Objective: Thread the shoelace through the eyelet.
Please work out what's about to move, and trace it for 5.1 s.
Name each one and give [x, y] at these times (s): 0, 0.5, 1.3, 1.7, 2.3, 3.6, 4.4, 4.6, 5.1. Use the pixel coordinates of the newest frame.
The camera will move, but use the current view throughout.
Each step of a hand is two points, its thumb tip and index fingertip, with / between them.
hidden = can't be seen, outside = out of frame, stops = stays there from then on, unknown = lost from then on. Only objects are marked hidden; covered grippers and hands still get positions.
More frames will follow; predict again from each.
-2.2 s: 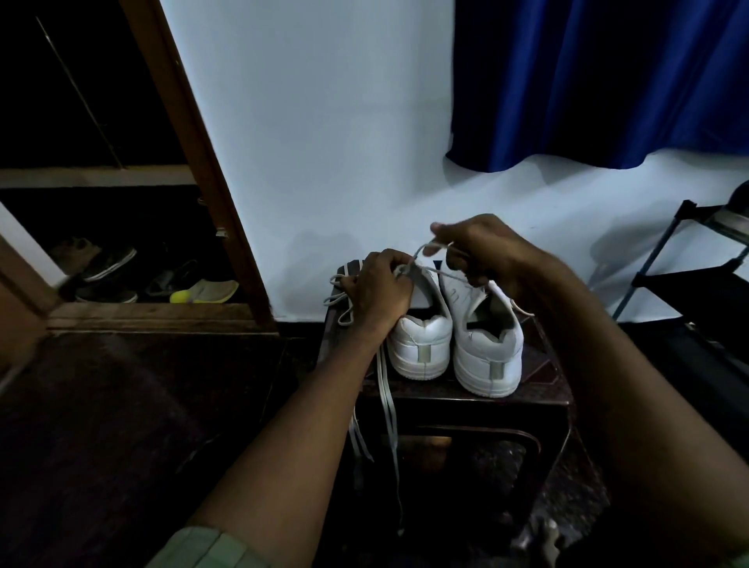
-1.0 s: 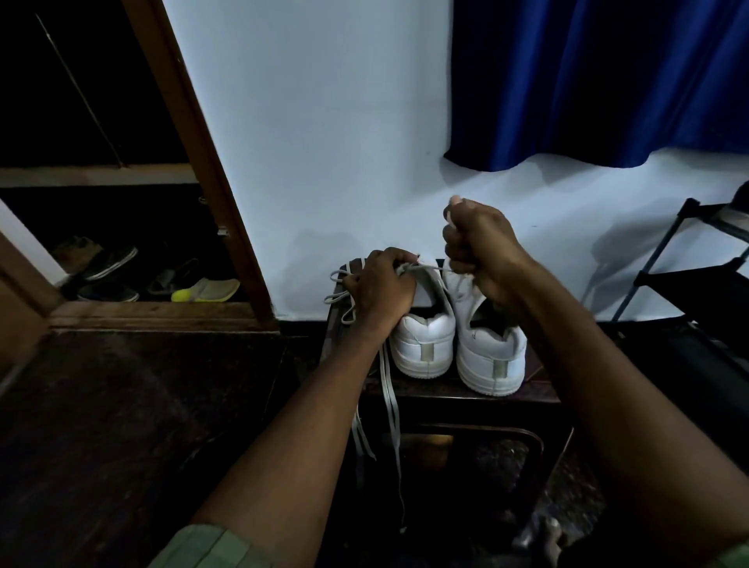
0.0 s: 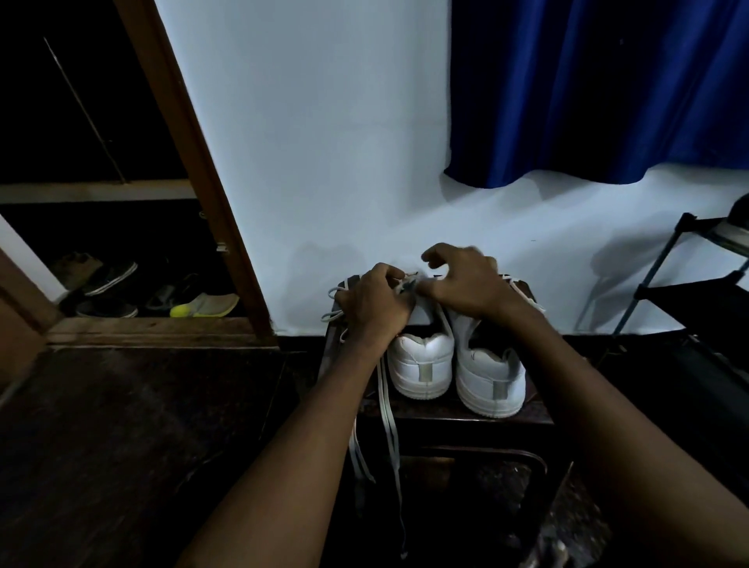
off-white shoelace: [408, 282] [416, 277] [409, 277] [402, 276] [406, 266] [426, 280] [433, 280] [435, 280] [426, 279]
left hand: [411, 283]/[402, 277] [398, 282]/[413, 271] [390, 278]/[410, 273] [388, 276]/[401, 268] [405, 273]/[410, 276] [401, 277]/[414, 278] [399, 278]/[414, 279] [408, 276]/[417, 275] [415, 280]/[414, 279]
right hand: [411, 280]/[423, 261] [438, 276]/[428, 274] [428, 291]/[422, 284] [421, 290]/[406, 275] [403, 257]/[410, 279] [431, 293]/[445, 287] [422, 290]/[447, 288] [437, 284]/[455, 293] [428, 285]/[431, 285]

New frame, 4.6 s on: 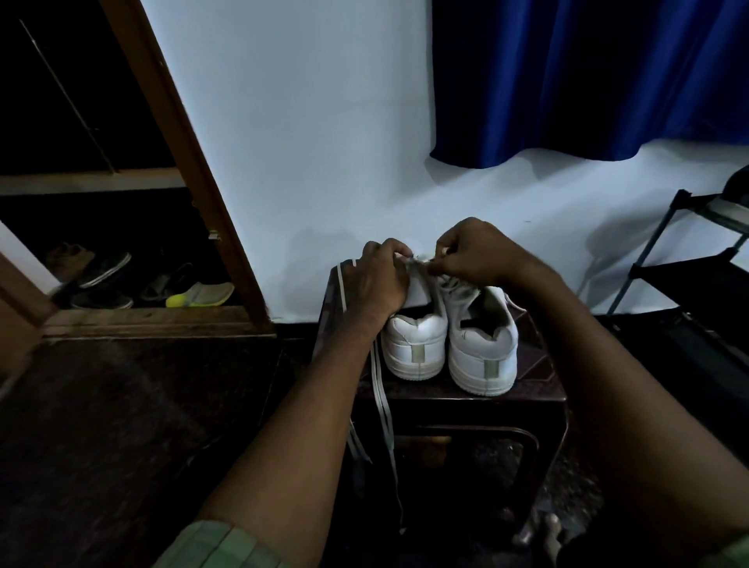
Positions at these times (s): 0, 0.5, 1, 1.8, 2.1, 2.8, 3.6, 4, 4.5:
off-white shoelace: [426, 261] [417, 261] [404, 252] [408, 254] [408, 225] [405, 247] [399, 235] [389, 239] [370, 245]
left hand: [400, 259]/[408, 257] [407, 262]/[406, 261] [417, 249]/[410, 266] [412, 229]/[410, 257] [392, 205]/[398, 211] [406, 246]/[413, 252] [398, 241]/[408, 243] [411, 243]/[396, 241] [384, 244]/[383, 266]
right hand: [428, 265]/[446, 274] [419, 267]/[423, 266] [420, 257]/[428, 272] [425, 258]/[431, 266] [429, 259]/[432, 265] [424, 257]/[430, 268] [426, 258]/[429, 267] [426, 258]/[427, 266] [429, 259]/[422, 262]

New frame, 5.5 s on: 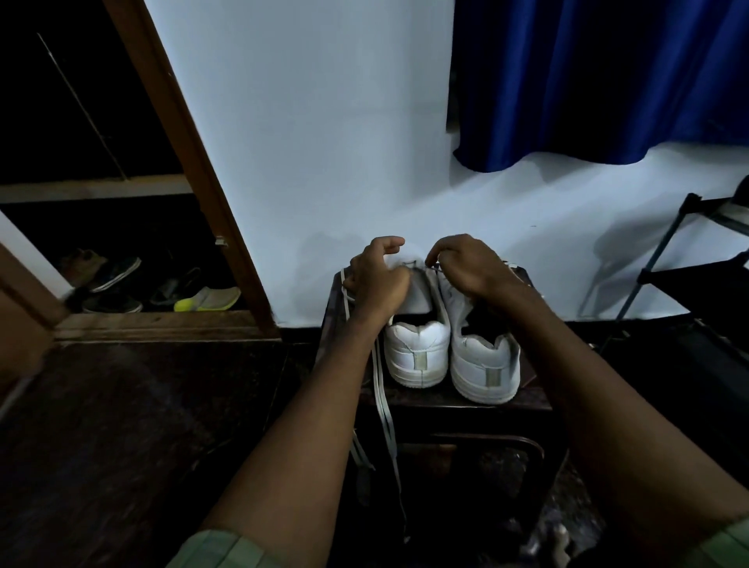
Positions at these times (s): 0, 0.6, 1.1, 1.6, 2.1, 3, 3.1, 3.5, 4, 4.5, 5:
off-white shoelace: [435, 265] [434, 242] [426, 267] [430, 254] [432, 246] [430, 263] [429, 269] [431, 235] [440, 268] [506, 264] [465, 262]
left hand: [399, 273]/[406, 244] [397, 270]/[405, 248] [391, 274]/[398, 251] [397, 270]/[402, 254] [396, 271]/[398, 252] [396, 271]/[399, 253] [396, 272]/[399, 254] [396, 273]/[399, 254] [399, 272]/[401, 254] [486, 253]/[480, 282] [454, 208]/[473, 216]
right hand: [441, 255]/[429, 269] [449, 232]/[443, 244] [431, 268]/[433, 264] [442, 255]/[428, 263] [420, 250]/[429, 242] [433, 267]/[436, 256] [443, 270]/[447, 258] [447, 209]/[431, 233] [438, 270]/[455, 257] [526, 159]/[514, 183] [474, 199]/[447, 237]

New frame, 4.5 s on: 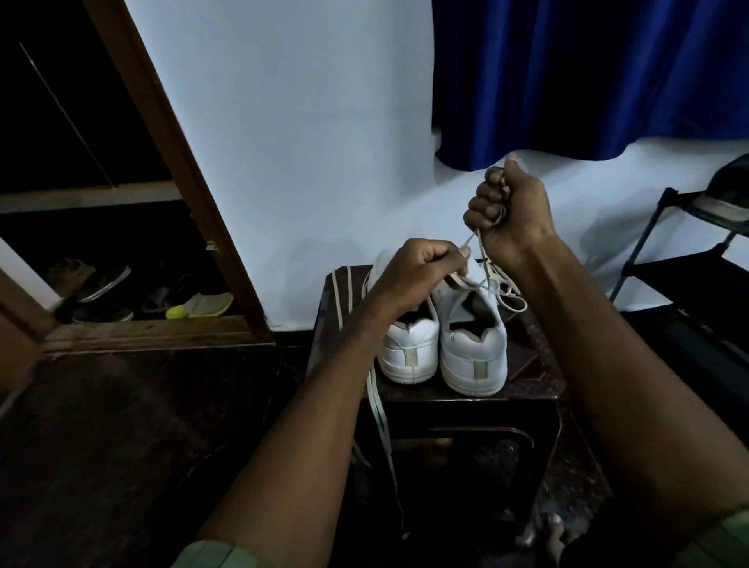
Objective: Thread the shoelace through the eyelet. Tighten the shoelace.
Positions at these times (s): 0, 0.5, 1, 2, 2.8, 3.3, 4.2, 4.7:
off-white shoelace: [489, 260] [456, 259] [503, 233] [511, 255] [487, 261] [518, 276] [449, 232] [357, 256]
crumpled off-white shoelace: [509, 295] hidden hidden hidden hidden [538, 285] [465, 223] [354, 264]
left hand: [470, 250]/[465, 278] [437, 208]/[456, 215] [482, 254]/[487, 223] [483, 258]/[499, 243] [467, 250]/[491, 247] [492, 256]/[500, 230] [444, 235]/[443, 214] [367, 326]/[376, 306]
right hand: [505, 159]/[493, 183] [456, 198]/[432, 236] [486, 227]/[491, 229] [499, 223]/[488, 246] [483, 266]/[477, 272] [522, 267]/[526, 277] [443, 207]/[434, 233] [384, 221]/[365, 243]

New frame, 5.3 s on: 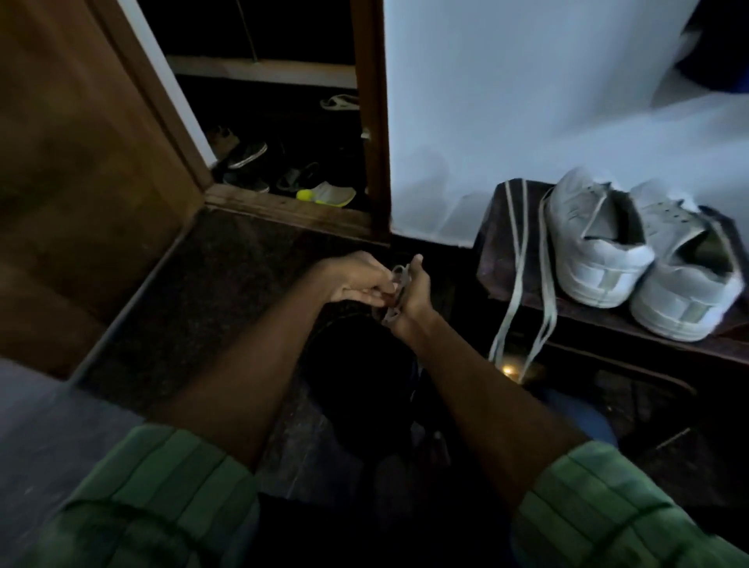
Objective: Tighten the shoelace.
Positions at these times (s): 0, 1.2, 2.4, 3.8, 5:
off-white shoelace: [398, 290] [386, 392] hidden hidden hidden
long flat white shoelace: [548, 293] [548, 293] [562, 318] outside outside
left hand: [390, 291]/[395, 286] [423, 288]/[411, 284] [573, 259]/[526, 241] outside outside
right hand: [414, 256]/[379, 272] [420, 314]/[424, 309] [623, 244]/[620, 241] outside outside

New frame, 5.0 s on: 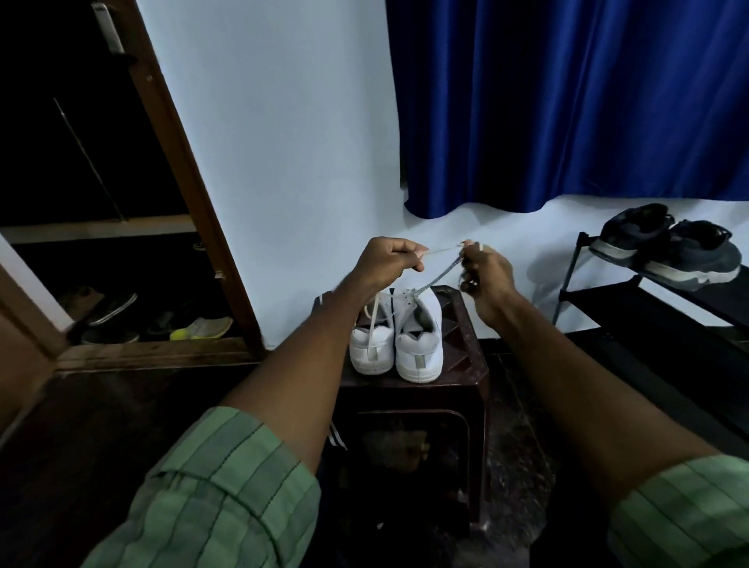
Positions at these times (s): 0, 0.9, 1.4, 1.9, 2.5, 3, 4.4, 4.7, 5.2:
long flat white shoelace: [442, 260] [427, 255] [426, 255] [417, 316] [423, 302] [458, 329] [421, 291] stops
left hand: [414, 258]/[421, 257] [406, 256]/[412, 260] [402, 263]/[406, 277] [410, 283]/[407, 284] [431, 270]/[436, 262] [426, 303]/[420, 301] [402, 290]/[403, 291] [404, 295]/[405, 299] [406, 292]/[406, 297]
right hand: [462, 252]/[457, 255] [449, 262]/[437, 260] [436, 279]/[436, 284] [416, 283]/[420, 290] [467, 256]/[456, 262] [449, 273]/[440, 280] [441, 296]/[428, 296] [433, 294]/[424, 294] [422, 294]/[426, 290]

